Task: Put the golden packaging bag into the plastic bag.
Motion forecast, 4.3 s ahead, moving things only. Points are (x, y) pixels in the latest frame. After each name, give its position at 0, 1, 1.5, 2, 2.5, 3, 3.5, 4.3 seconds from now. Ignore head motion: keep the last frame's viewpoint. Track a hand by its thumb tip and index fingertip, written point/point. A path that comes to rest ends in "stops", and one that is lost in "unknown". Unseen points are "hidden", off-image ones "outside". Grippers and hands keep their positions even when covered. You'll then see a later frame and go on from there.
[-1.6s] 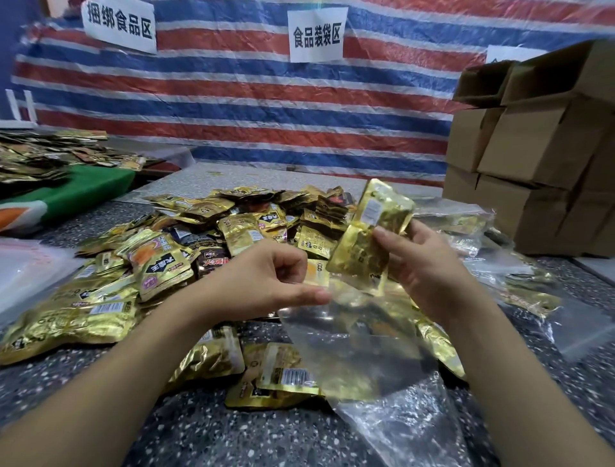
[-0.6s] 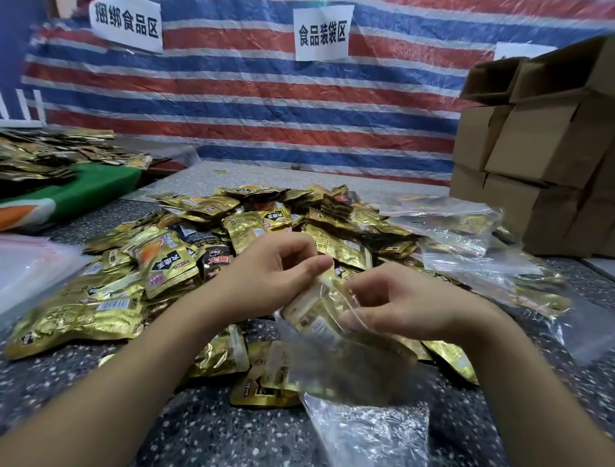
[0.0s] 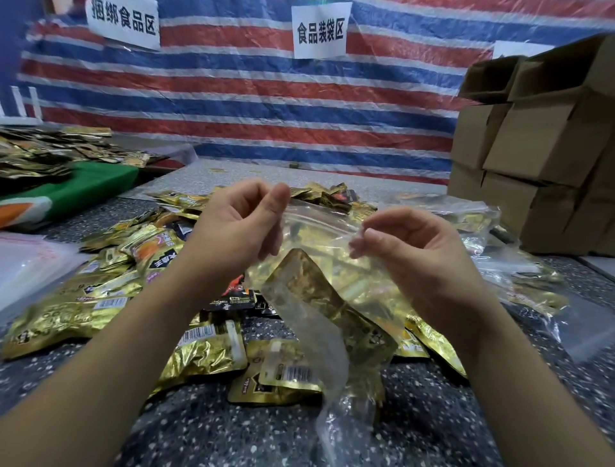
clear zip plastic bag: (332, 313) (323, 342) (324, 347) (320, 348) (319, 358) (324, 360) (314, 356) (312, 364)
golden packet bundle with barcode: (329, 313) (323, 420) (321, 425) stops
golden packet bundle with black and orange label: hidden (369, 327) (359, 321) (359, 290) (408, 236) (394, 222) (359, 281) (331, 322)
left hand: (286, 187)/(287, 219) (285, 187)/(270, 231) (281, 195)/(267, 240) (280, 198)/(266, 243) (302, 221)/(282, 259) (313, 234)/(292, 266) (298, 212)/(287, 250) (311, 218)/(297, 252)
right hand: (369, 242)/(363, 227) (361, 316)/(360, 316) (363, 357)/(348, 323) (349, 320)/(350, 279) (425, 204)/(388, 231) (409, 210)/(387, 202) (353, 268)/(344, 250) (330, 278)/(319, 281)

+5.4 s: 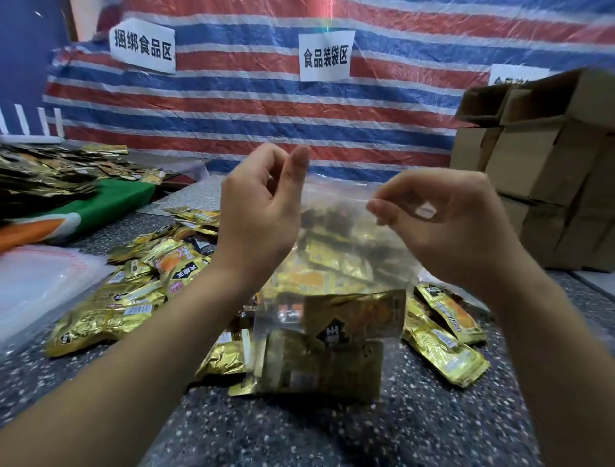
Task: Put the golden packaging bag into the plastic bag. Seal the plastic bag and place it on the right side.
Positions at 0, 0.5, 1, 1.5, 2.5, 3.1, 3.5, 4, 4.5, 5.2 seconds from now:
clear zip plastic bag: (332, 287) (332, 300) (322, 317) (327, 312) (325, 317) (328, 317) (328, 316) (328, 318) (335, 304) (348, 285)
golden packet bundle with barcode: (322, 368) (318, 367) (317, 365) (319, 356) (317, 360) (317, 361) (316, 359) (317, 361) (315, 357) (317, 345)
golden packet bundle with black and orange label: (354, 318) (348, 316) (340, 326) (339, 327) (339, 329) (340, 328) (341, 326) (342, 327) (345, 321) (356, 315)
left hand: (302, 152)/(294, 189) (325, 174)/(308, 176) (303, 238)/(307, 252) (323, 229)/(326, 238) (329, 228)/(328, 238) (332, 236)/(330, 247) (329, 232)/(330, 240) (331, 234)/(332, 243) (332, 222)/(335, 228) (352, 202)/(348, 211)
right hand: (367, 207)/(369, 205) (369, 211)/(364, 211) (341, 244)/(347, 249) (323, 238)/(334, 253) (322, 236)/(326, 242) (326, 235)/(331, 248) (327, 230)/(331, 238) (322, 233)/(330, 244) (326, 215)/(334, 230) (335, 199)/(338, 210)

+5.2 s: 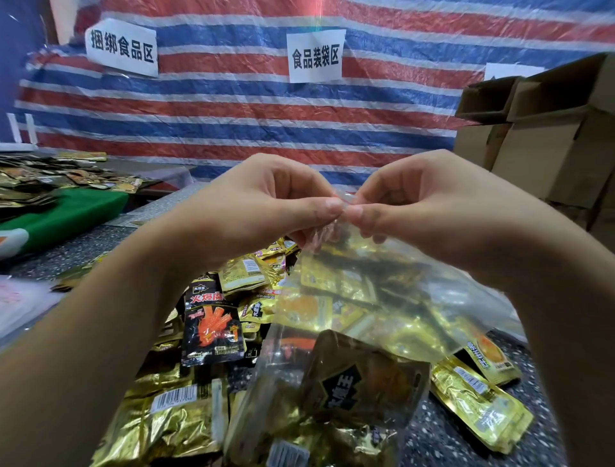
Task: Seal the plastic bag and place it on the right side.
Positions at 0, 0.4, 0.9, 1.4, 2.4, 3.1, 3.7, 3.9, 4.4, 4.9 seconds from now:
clear zip plastic bag: (351, 332) (352, 333) (349, 337) (348, 339) (350, 338) (347, 336) (348, 327) (342, 328) (315, 269) (289, 228)
golden packet bundle with barcode: (307, 433) (308, 437) (307, 436) (307, 439) (309, 441) (309, 437) (313, 429) (310, 430) (282, 364) (249, 318)
golden packet bundle with black and orange label: (365, 380) (365, 382) (363, 383) (363, 383) (363, 384) (364, 383) (365, 374) (362, 373) (335, 318) (285, 278)
left hand: (354, 212)/(348, 223) (353, 214)/(348, 221) (344, 220)/(346, 228) (346, 219)/(347, 229) (342, 221)/(344, 229) (346, 213)/(338, 225) (344, 203)/(347, 218) (341, 204)/(343, 217) (299, 132)/(312, 144) (232, 109)/(247, 121)
right hand: (329, 208)/(334, 223) (330, 207)/(335, 224) (325, 215)/(340, 233) (323, 211)/(342, 237) (327, 210)/(347, 239) (329, 209)/(344, 231) (337, 201)/(350, 227) (334, 204)/(350, 227) (365, 182)/(374, 207) (374, 190)/(386, 208)

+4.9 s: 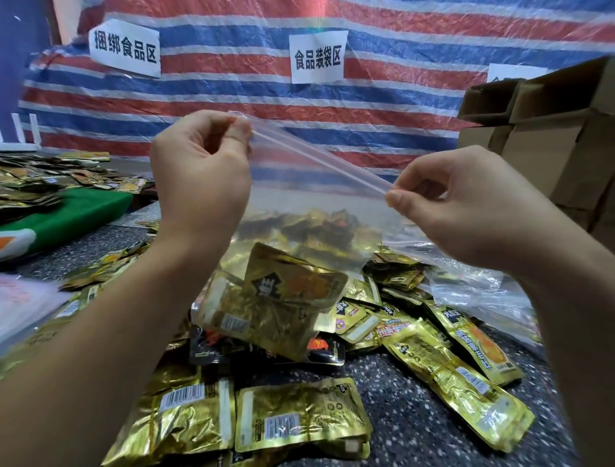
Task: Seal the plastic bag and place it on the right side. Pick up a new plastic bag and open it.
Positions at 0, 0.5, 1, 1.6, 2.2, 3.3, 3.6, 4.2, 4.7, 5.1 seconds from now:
clear zip plastic bag: (298, 231) (295, 238) (296, 255) (333, 245) (470, 237) (489, 247) stops
golden packet bundle with barcode: (258, 318) (267, 326) (258, 342) (293, 303) hidden hidden hidden hidden hidden hidden
golden packet bundle with black and orange label: (294, 279) (301, 284) (295, 312) (329, 271) (462, 229) stops
left hand: (242, 114)/(256, 125) (245, 113)/(260, 132) (294, 132)/(301, 147) (298, 162)/(304, 162) (301, 165)/(314, 175) (316, 201)/(304, 236) (270, 196)/(255, 254) (39, 278)/(25, 280) (22, 298)/(12, 293) (10, 300)/(10, 301)
right hand: (379, 193)/(391, 211) (389, 188)/(394, 201) (303, 253)/(305, 223) (347, 253)/(328, 248) (434, 237)/(421, 243) (356, 222)/(364, 251) (343, 227)/(358, 253) (324, 231)/(345, 261) (322, 233)/(341, 263) (321, 233)/(341, 266)

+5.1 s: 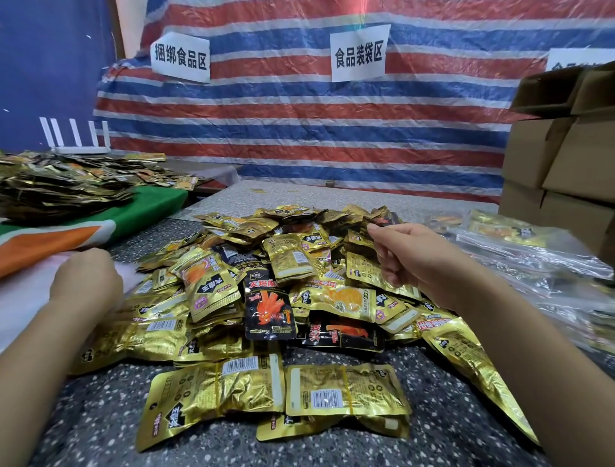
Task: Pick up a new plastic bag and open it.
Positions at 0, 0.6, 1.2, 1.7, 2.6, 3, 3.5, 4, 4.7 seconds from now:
clear zip plastic bag: (29, 299) (22, 301) (230, 270) (335, 249) (471, 154) (428, 240) (423, 214) (419, 216) (415, 202)
left hand: (101, 277)/(101, 278) (88, 234)/(87, 235) (317, 208)/(317, 218) (412, 218)/(416, 217) (386, 196)/(397, 218) (385, 213)/(380, 237) (390, 214)/(376, 233) (394, 211)/(389, 237) (384, 204)/(385, 230)
right hand: (365, 227)/(385, 258) (364, 227)/(383, 260) (362, 220)/(353, 265) (410, 197)/(395, 228) (438, 171)/(432, 181) (387, 228)/(386, 243) (394, 210)/(390, 217) (385, 224)/(382, 228) (385, 213)/(390, 225)

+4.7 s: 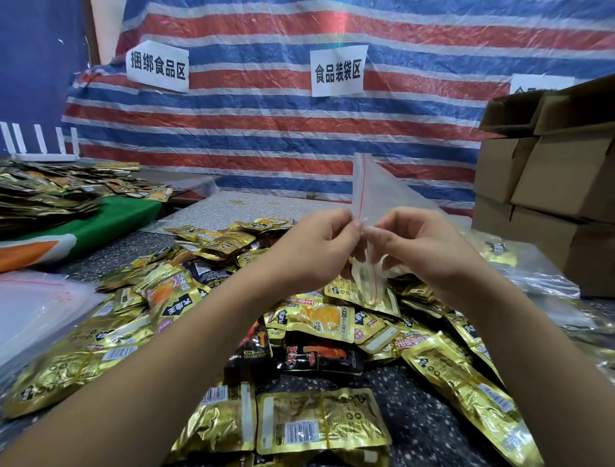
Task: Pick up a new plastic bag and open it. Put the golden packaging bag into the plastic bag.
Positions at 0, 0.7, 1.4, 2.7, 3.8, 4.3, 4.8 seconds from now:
clear zip plastic bag: (389, 221) (382, 219) (393, 212) (318, 337) (320, 343) (314, 336) (327, 337)
golden packet bundle with printed back: (363, 296) (363, 296) (363, 296) (346, 291) (409, 205) (369, 246) (382, 267)
left hand: (360, 221)/(362, 248) (381, 230)/(357, 199) (392, 265)/(373, 255) (342, 183)/(308, 230) (334, 242)/(323, 261) (335, 229)/(327, 254) (331, 229)/(328, 245)
right hand: (362, 231)/(367, 242) (377, 221)/(382, 233) (388, 225)/(388, 232) (341, 303)/(353, 290) (426, 191)/(410, 183) (376, 248)/(364, 223) (381, 267)/(369, 249)

